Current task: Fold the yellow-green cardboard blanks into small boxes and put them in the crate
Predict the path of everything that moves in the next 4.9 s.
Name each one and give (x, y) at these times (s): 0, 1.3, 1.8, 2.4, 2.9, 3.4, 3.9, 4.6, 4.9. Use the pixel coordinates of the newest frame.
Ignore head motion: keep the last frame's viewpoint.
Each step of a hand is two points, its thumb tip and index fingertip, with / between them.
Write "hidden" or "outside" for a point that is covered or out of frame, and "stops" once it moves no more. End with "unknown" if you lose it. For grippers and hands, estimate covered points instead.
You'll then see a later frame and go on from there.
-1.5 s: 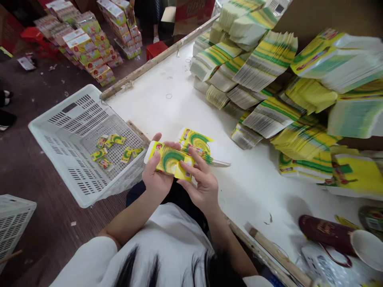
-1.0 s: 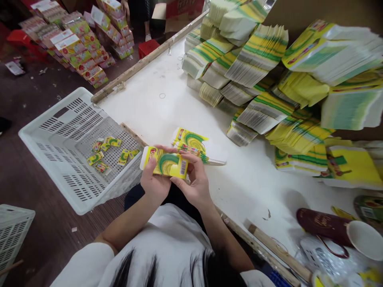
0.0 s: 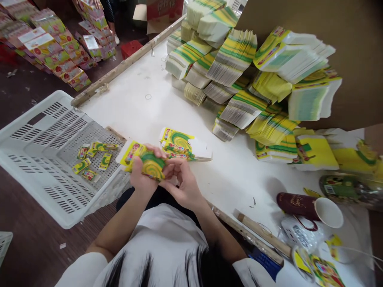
yellow-green cardboard box blank: (145, 162) (171, 175) (171, 170) (159, 168) hidden hidden hidden hidden hidden
yellow-green cardboard box blank: (181, 143) (181, 143) (181, 143) (181, 143) (179, 143) (157, 169) (166, 168) (178, 170) (175, 177)
left hand: (137, 158)/(153, 152) (176, 185)/(172, 163) (175, 178)/(163, 151) (127, 156)/(143, 155) (107, 152)/(74, 143) (146, 163)/(161, 158) (157, 165)/(161, 161) (180, 188)/(171, 156) (177, 186)/(172, 173)
right hand: (158, 183)/(165, 165) (164, 173)/(164, 149) (182, 170)/(178, 150) (165, 178)/(167, 165) (190, 153)/(189, 144) (169, 188)/(173, 171) (174, 178)/(176, 175) (184, 173)/(181, 157) (170, 171)/(167, 156)

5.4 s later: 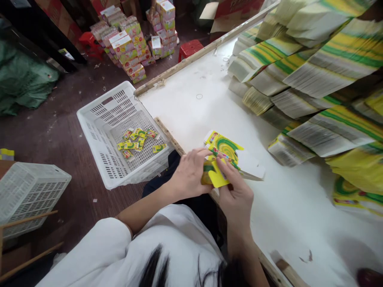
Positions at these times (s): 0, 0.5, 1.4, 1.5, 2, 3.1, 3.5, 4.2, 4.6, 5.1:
yellow-green cardboard box blank: (214, 172) (199, 161) hidden hidden hidden hidden hidden hidden hidden hidden
yellow-green cardboard box blank: (227, 151) (227, 151) (233, 150) (235, 151) (196, 159) (225, 185) (218, 180) (197, 162) (185, 153) hidden
left hand: (213, 183)/(212, 155) (184, 138)/(195, 142) (187, 151)/(173, 135) (197, 161)/(187, 139) (187, 151)/(199, 146) (219, 200)/(225, 172) (216, 194)/(222, 174) (179, 139)/(189, 142) (168, 134)/(172, 133) (181, 148)/(168, 133)
right hand: (219, 174)/(220, 158) (204, 183)/(204, 165) (234, 163)/(250, 155) (229, 167)/(248, 159) (197, 182)/(207, 166) (217, 175)/(211, 159) (210, 183)/(221, 157) (202, 185)/(202, 166) (211, 175)/(234, 148) (236, 162)/(246, 151)

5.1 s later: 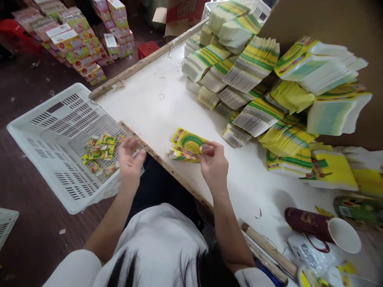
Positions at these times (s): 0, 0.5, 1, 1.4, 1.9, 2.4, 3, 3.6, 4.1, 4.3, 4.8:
yellow-green cardboard box blank: (191, 143) (156, 161) (185, 155) (188, 165) (192, 175) (183, 161) (169, 167) hidden hidden hidden hidden
yellow-green cardboard box blank: hidden (178, 145) (178, 145) (178, 145) (178, 145) (178, 145) (178, 145) (189, 143) (165, 161) (154, 163) (177, 159)
left hand: (147, 152)/(133, 139) (147, 150)/(160, 151) (158, 162)/(160, 143) (187, 184)/(183, 157) (187, 190)/(193, 168) (186, 177)/(171, 149) (150, 155)/(158, 148) (117, 140)/(101, 125) (167, 161)/(174, 148) (150, 148)/(161, 151) (165, 163)/(166, 148)
right hand: (200, 155)/(205, 144) (164, 190)/(168, 169) (197, 169)/(201, 165) (185, 183)/(208, 163) (191, 170)/(188, 149) (197, 166)/(200, 156) (174, 181)/(174, 171) (198, 154)/(198, 145) (178, 177)/(186, 163) (163, 189)/(167, 172) (199, 169)/(200, 166)

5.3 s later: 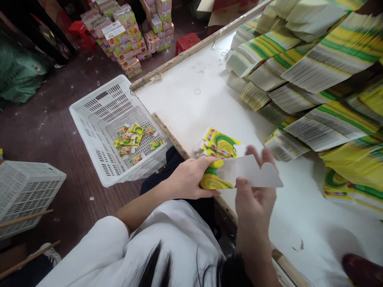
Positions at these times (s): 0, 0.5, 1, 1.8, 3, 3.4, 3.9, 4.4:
yellow-green cardboard box blank: (230, 173) (226, 177) (218, 162) (195, 160) hidden hidden hidden hidden
yellow-green cardboard box blank: (223, 144) (223, 144) (223, 144) (223, 144) (216, 147) (211, 146) (221, 152) (185, 154)
left hand: (220, 194)/(219, 161) (215, 191)/(225, 169) (216, 177)/(210, 151) (180, 140)/(189, 143) (205, 165)/(202, 144) (204, 157)/(199, 139) (205, 180)/(192, 135) (174, 162)/(189, 146)
right hand: (239, 176)/(268, 150) (231, 179)/(226, 151) (234, 172)/(244, 151) (195, 176)/(200, 162) (226, 160)/(233, 159) (221, 150)/(222, 136) (221, 163)/(235, 158) (188, 180)/(197, 172)

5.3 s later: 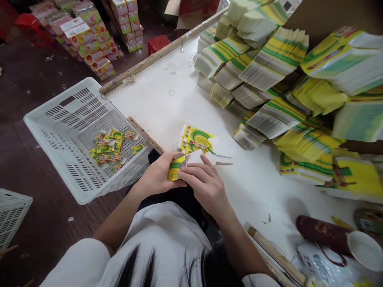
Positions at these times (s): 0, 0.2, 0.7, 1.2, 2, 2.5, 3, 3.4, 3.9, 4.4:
yellow-green cardboard box blank: (184, 166) (185, 164) (193, 171) (187, 175) (177, 162) hidden hidden hidden hidden hidden
yellow-green cardboard box blank: (199, 140) (199, 140) (199, 140) (199, 140) (199, 140) (199, 141) (191, 147) (166, 156) (168, 155) (175, 150)
left hand: (187, 182)/(185, 156) (184, 177)/(181, 157) (191, 186)/(197, 158) (187, 178)/(188, 151) (172, 158)/(168, 150) (147, 151)/(143, 142) (189, 167)/(186, 150) (165, 153)/(176, 143) (165, 168)/(173, 146) (163, 149)/(173, 142)
right hand: (187, 177)/(174, 176) (190, 175)/(177, 173) (190, 165)/(185, 149) (190, 174)/(182, 158) (178, 173)/(191, 147) (208, 151)/(209, 141) (198, 159)/(210, 147) (173, 180)/(181, 155) (180, 171)/(180, 159) (179, 166)/(179, 157)

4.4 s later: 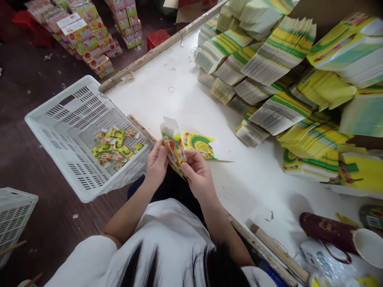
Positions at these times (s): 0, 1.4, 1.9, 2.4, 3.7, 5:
yellow-green cardboard box blank: (174, 148) hidden (186, 164) (187, 165) (173, 162) hidden
yellow-green cardboard box blank: (199, 146) (199, 146) (199, 146) (199, 146) (199, 146) (170, 156)
right hand: (179, 164)/(179, 154) (185, 177)/(178, 174) (187, 160)/(180, 150) (191, 163)/(177, 150) (177, 173)/(181, 160) (176, 175)/(182, 165)

